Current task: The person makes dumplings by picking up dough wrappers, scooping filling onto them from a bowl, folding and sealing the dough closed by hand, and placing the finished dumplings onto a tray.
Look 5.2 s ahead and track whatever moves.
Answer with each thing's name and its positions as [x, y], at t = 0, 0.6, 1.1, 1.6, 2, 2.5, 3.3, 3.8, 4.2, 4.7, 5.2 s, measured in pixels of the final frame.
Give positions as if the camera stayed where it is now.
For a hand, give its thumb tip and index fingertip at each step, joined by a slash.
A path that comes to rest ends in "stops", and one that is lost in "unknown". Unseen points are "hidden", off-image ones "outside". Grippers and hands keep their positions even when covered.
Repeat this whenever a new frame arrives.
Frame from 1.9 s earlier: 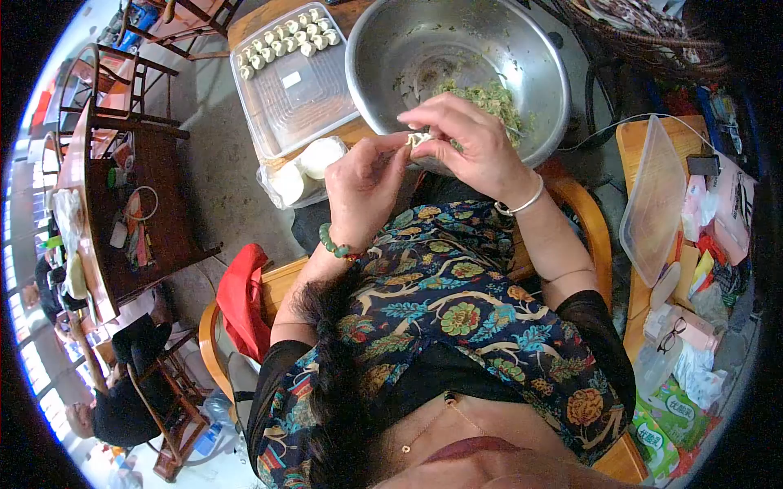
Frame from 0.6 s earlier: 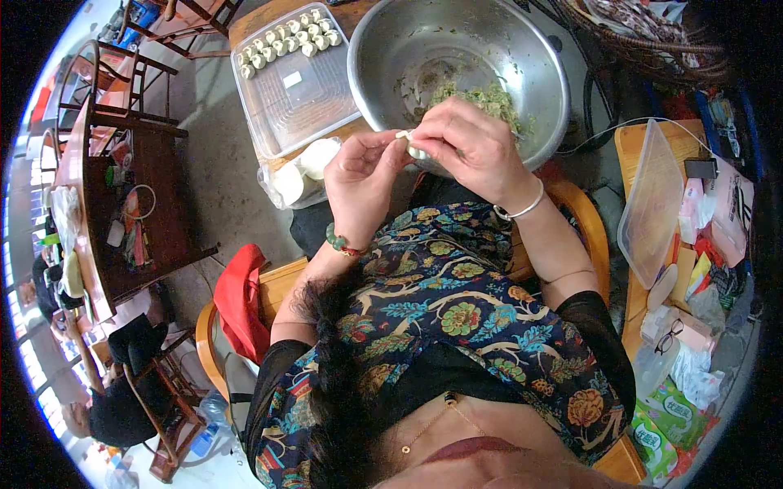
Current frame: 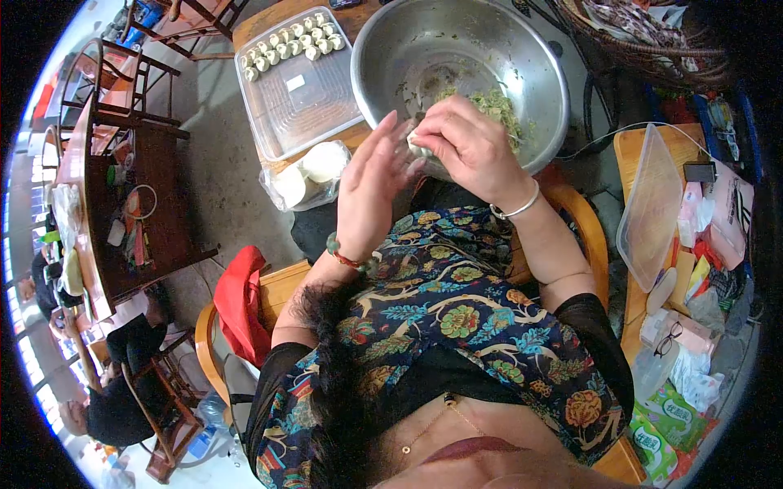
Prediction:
pleated white dumpling: [417, 144] [422, 156] [420, 149] [418, 145] [416, 141] [416, 140] [408, 134] [359, 139] [278, 88] [298, 59] [301, 57]
left hand: [387, 144]/[397, 121] [362, 132]/[432, 137] [355, 130]/[416, 125] [387, 137]/[417, 119] [388, 130]/[421, 112] [391, 139]/[414, 113] [388, 139]/[406, 109] [343, 137]/[362, 113] [261, 153]/[282, 129] [265, 175]/[282, 156] [267, 177]/[282, 158]
right hand: [424, 139]/[427, 129] [421, 155]/[418, 146] [422, 163]/[401, 135] [424, 158]/[405, 133] [425, 164]/[410, 117] [419, 152]/[411, 117] [419, 133]/[407, 112] [376, 140]/[357, 130] [281, 80]/[286, 74] [296, 58]/[303, 53] [297, 54]/[304, 51]

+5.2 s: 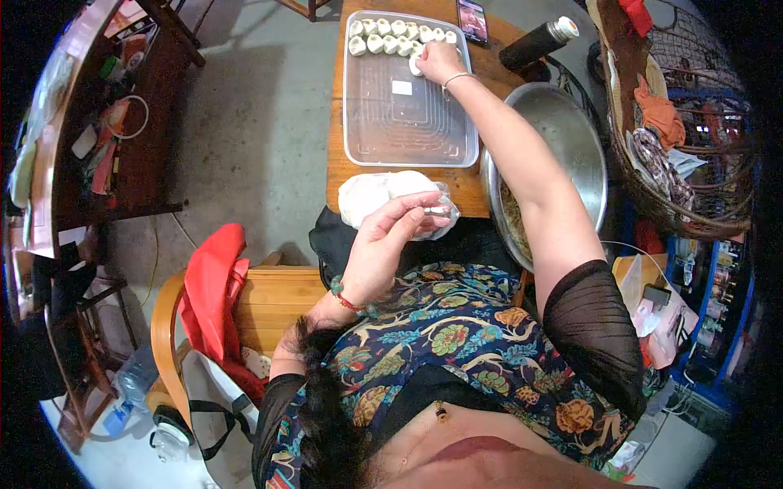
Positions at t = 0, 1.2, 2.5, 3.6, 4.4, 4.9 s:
pleated white dumpling: [417, 64] [430, 76] stops
round dough wrapper / dumpling: hidden hidden [431, 231] [488, 253] [491, 248] [493, 246]
metal spoon: hidden hidden hidden [558, 222] [558, 224] [554, 242]
left hand: [417, 210]/[437, 195] [360, 246]/[371, 217] [402, 204]/[424, 197] [490, 241]/[495, 244] [493, 237]/[494, 238] [494, 234]/[497, 234]
right hand: [419, 59]/[425, 60] [385, 218]/[391, 209] [453, 268]/[448, 253] [575, 244]/[571, 227] [580, 248]/[573, 238] [576, 257]/[569, 252]

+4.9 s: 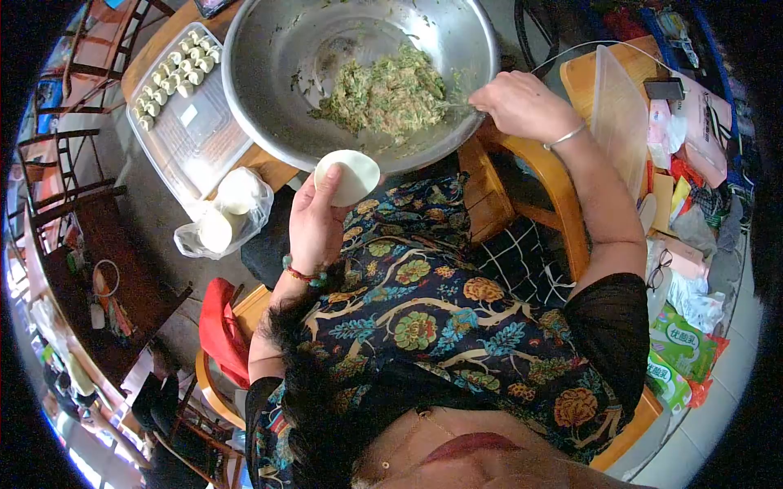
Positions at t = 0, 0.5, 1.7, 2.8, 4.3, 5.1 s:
round dough wrapper / dumpling: [347, 177] [348, 176] [312, 176] [296, 161] [287, 160] [290, 163]
metal spoon: [454, 106] [426, 108] [408, 122] [331, 158] [332, 147] [330, 147]
left hand: [330, 169]/[349, 160] [330, 166]/[349, 158] [292, 171]/[308, 158] [292, 167]/[295, 135] [265, 164]/[287, 127] [252, 167]/[281, 135]
right hand: [495, 104]/[485, 104] [447, 107]/[453, 108] [423, 125]/[431, 123] [392, 175]/[361, 153] [379, 159]/[366, 149] [376, 157]/[362, 146]

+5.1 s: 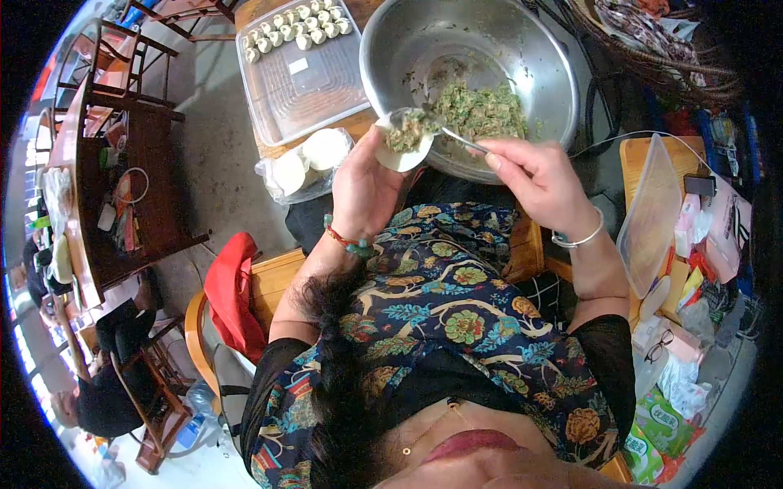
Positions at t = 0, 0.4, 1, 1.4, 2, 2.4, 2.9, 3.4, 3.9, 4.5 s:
round dough wrapper / dumpling: [404, 139] [404, 145] [401, 148] [406, 152] [418, 161] [415, 163] [419, 162] [417, 165] [410, 155] [410, 162]
metal spoon: [455, 137] [447, 151] [501, 140] hidden hidden hidden hidden hidden hidden hidden
left hand: [373, 127]/[402, 114] [374, 128]/[411, 117] [367, 128]/[406, 120] [366, 130]/[410, 123] [397, 146]/[434, 139] [424, 163]/[409, 121] [412, 160]/[419, 147] [418, 165]/[419, 147] [410, 154]/[408, 141] [419, 164]/[417, 155]
right hand: [491, 158]/[479, 147] [484, 173]/[472, 160] [514, 150]/[518, 156] [463, 184]/[452, 154] [435, 156]/[437, 148] [430, 151]/[432, 139] [433, 156]/[435, 149] [438, 155]/[439, 147] [432, 152]/[432, 147] [430, 159]/[431, 152]

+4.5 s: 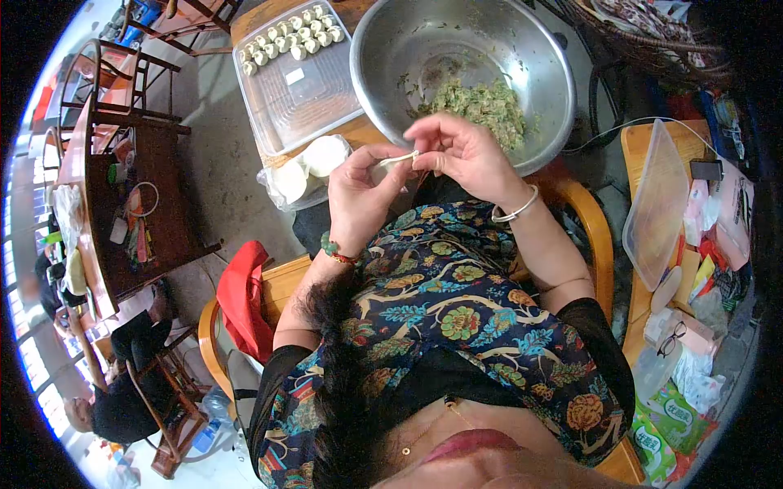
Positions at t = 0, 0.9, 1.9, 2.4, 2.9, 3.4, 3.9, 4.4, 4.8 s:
round dough wrapper / dumpling: [396, 163] [398, 164] [399, 155] [406, 161] [412, 159] [410, 157] [410, 161] [417, 167] [409, 164]
left hand: [406, 163]/[404, 155] [406, 162]/[400, 152] [393, 157]/[390, 144] [396, 158]/[392, 153] [399, 157]/[396, 148] [390, 152]/[391, 144] [393, 164]/[394, 144] [347, 143]/[423, 147] [344, 145]/[416, 143]
right hand: [416, 158]/[416, 151] [422, 154]/[423, 147] [423, 149]/[424, 140] [417, 156]/[415, 145] [417, 159]/[416, 143] [420, 153]/[420, 142] [413, 149]/[412, 141] [409, 162]/[402, 149] [408, 164]/[396, 156]

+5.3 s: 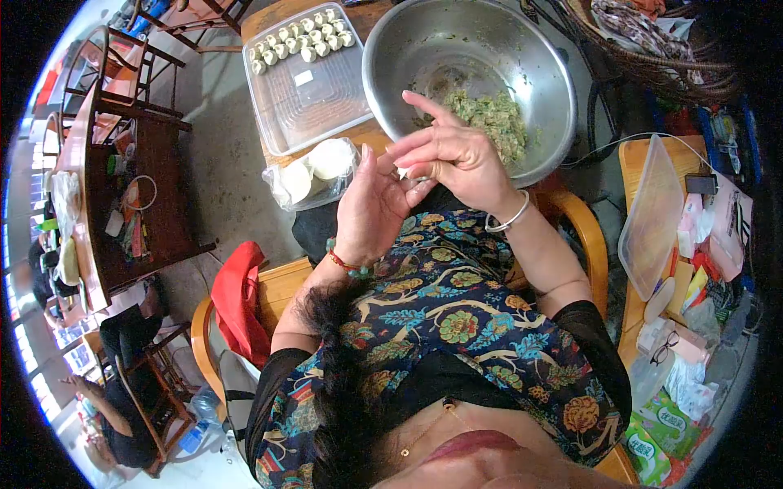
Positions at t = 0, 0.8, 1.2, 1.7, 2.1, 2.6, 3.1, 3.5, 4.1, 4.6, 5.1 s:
round dough wrapper / dumpling: [407, 171] [410, 154] [400, 155] [326, 153] [295, 60] [324, 53] [306, 55] stops
round dough wrapper: hidden hidden hidden hidden hidden hidden hidden hidden hidden [296, 157] [350, 177]
left hand: [358, 148]/[417, 143] [386, 157]/[409, 132] [382, 161]/[401, 136] [308, 162]/[330, 137] [324, 181]/[341, 161] [341, 192]/[360, 174] [351, 204]/[371, 184] [381, 220]/[400, 204] [374, 225]/[392, 208] [355, 216]/[374, 199] [315, 170]/[352, 153]
right hand: [414, 170]/[401, 160] [413, 165]/[401, 134] [415, 163]/[399, 137] [339, 148]/[337, 139] [298, 56]/[302, 52] [327, 46]/[332, 46] [295, 56]/[297, 51] [343, 182]/[344, 170] [320, 184]/[320, 177] [303, 163]/[305, 153] [383, 217]/[371, 199]

